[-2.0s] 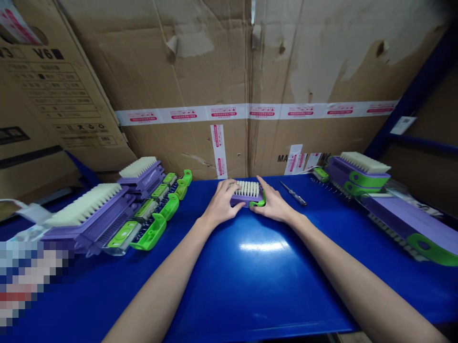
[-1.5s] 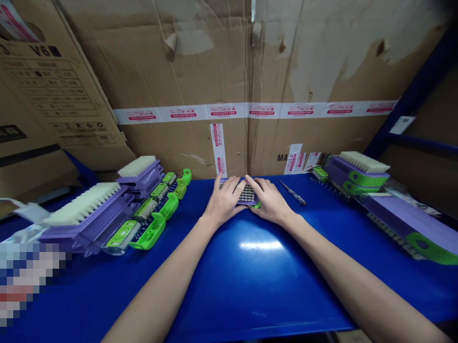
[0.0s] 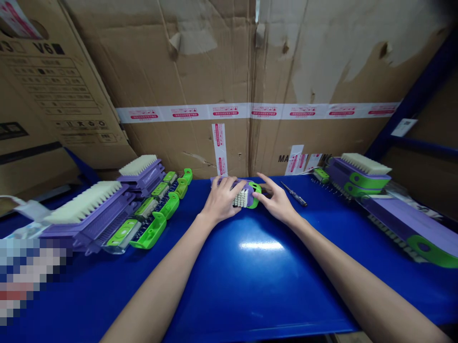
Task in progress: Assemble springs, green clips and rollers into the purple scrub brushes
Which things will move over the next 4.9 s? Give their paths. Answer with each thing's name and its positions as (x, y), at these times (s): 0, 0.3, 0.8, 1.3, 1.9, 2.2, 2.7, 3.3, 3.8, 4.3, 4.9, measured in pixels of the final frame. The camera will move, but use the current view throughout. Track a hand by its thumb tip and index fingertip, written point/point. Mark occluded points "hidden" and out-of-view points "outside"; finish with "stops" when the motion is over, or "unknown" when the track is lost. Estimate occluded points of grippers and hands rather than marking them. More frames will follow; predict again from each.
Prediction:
purple scrub brush with green end: (243, 194) (243, 195) (244, 193) (244, 194) (244, 194) (243, 193) (247, 189) (248, 187) (245, 189) (242, 193) (237, 187)
left hand: (239, 205)/(246, 182) (239, 205)/(246, 182) (243, 205)/(245, 182) (244, 203)/(244, 182) (245, 204)/(245, 184) (243, 201)/(245, 181) (246, 198)/(242, 173) (235, 190)/(232, 194) (245, 196)/(236, 202) (254, 198)/(241, 192) (226, 194)/(236, 182)
right hand: (254, 193)/(256, 173) (254, 191)/(255, 174) (256, 188)/(260, 171) (256, 186)/(259, 174) (256, 186)/(258, 172) (250, 192)/(256, 172) (258, 184)/(262, 174) (266, 184)/(268, 173) (263, 187)/(268, 176) (273, 180)/(272, 176) (300, 171)/(301, 163)

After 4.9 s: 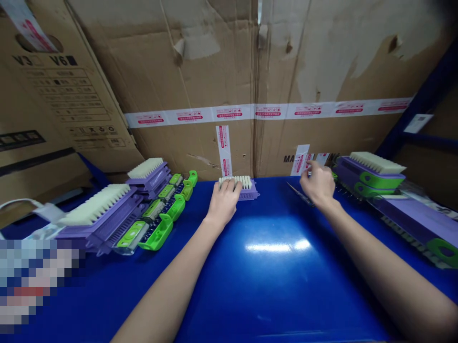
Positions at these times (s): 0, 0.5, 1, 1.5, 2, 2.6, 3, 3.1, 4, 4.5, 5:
purple scrub brush with green end: (241, 189) (239, 187) (239, 187) (239, 187) (239, 187) (238, 184) (236, 179) stops
green clip with metal spring: hidden hidden hidden hidden hidden hidden (326, 184) (326, 174) (263, 193) (253, 205) (251, 201)
white roller in green and clear holder: hidden hidden (323, 171) (318, 175) (313, 179) (314, 183) stops
left hand: (231, 196)/(240, 184) (231, 196)/(240, 183) (231, 195)/(240, 182) (232, 195)/(239, 183) (231, 195)/(239, 183) (232, 190)/(231, 186) (235, 194)/(233, 192) (235, 195)/(232, 190) (246, 198)/(243, 190) (252, 205)/(248, 203) (249, 197)/(256, 198)
right hand: (306, 171)/(307, 163) (323, 180)/(319, 176) (323, 183)/(317, 176) (324, 180)/(318, 172) (316, 181)/(311, 172) (313, 206)/(322, 204) (316, 188)/(318, 188) (316, 175)/(320, 173) (270, 195)/(263, 187) (268, 176)/(264, 176) (275, 178)/(268, 187)

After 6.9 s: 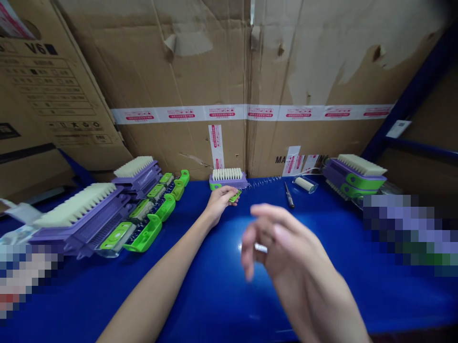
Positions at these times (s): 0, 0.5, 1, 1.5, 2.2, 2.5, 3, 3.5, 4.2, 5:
left hand: (240, 189)/(237, 192) (240, 191)/(239, 193) (240, 191)/(238, 193) (243, 191)/(239, 194) (243, 195)/(240, 190) (245, 195)/(239, 195) (246, 199)/(242, 182) (247, 198)/(240, 192) (247, 197)/(242, 189) (242, 201)/(244, 187)

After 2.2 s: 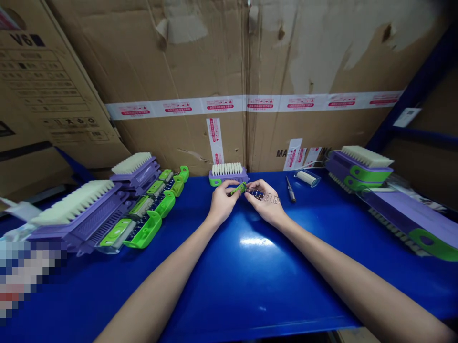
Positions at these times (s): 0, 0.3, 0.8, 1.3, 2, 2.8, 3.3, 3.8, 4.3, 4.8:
left hand: (243, 190)/(240, 185) (245, 190)/(239, 190) (246, 194)/(242, 177) (247, 193)/(239, 187) (247, 192)/(242, 184) (242, 197)/(245, 182) (243, 197)/(245, 185) (243, 199)/(247, 184) stops
right hand: (246, 193)/(249, 190) (246, 195)/(250, 193) (246, 196)/(241, 189) (246, 196)/(244, 189) stops

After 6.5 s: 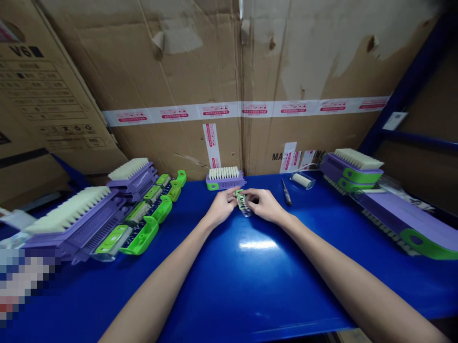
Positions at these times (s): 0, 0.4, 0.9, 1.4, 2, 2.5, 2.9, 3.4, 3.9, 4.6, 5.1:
green clip with metal spring: (241, 200) (240, 197) (241, 197) (243, 198) (242, 197) (240, 194) (240, 199) (242, 197) (253, 188) (274, 177) (282, 175)
left hand: (244, 200)/(244, 187) (240, 197)/(240, 185) (247, 210)/(242, 185) (250, 211)/(244, 190) (247, 207)/(242, 193) (248, 203)/(239, 192) (243, 200)/(239, 204) (241, 199)/(243, 199) (235, 197)/(237, 186) (227, 193)/(216, 185) (228, 195)/(215, 187)
right hand: (245, 203)/(237, 195) (240, 204)/(234, 194) (242, 197)/(242, 192) (245, 202)/(244, 193) (242, 197)/(244, 193) (242, 199)/(243, 188) (243, 196)/(243, 187) (245, 194)/(246, 185) (253, 185)/(256, 178) (270, 177)/(277, 168) (278, 178)/(283, 170)

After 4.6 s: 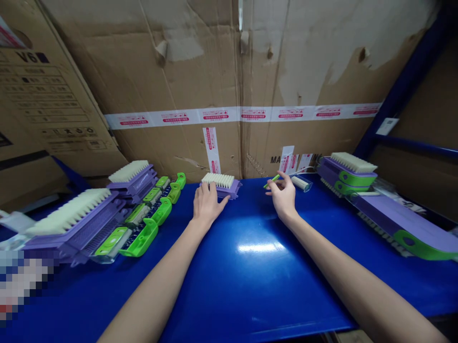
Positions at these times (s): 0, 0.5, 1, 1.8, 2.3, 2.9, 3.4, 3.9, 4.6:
purple scrub brush with green end: (220, 185) (220, 185) (223, 187) (227, 188) (233, 190) (233, 190) stops
green clip with metal spring: (273, 180) (280, 178) (278, 179) (274, 181) (252, 183) (243, 185) (244, 187) (240, 190) (237, 188)
left hand: (226, 195)/(215, 187) (227, 197)/(214, 190) (232, 196)/(222, 191) (229, 199)/(220, 181) (238, 200)/(225, 180) (229, 198)/(229, 179) (229, 198)/(234, 183) (227, 195)/(231, 180) (227, 195)/(230, 179)

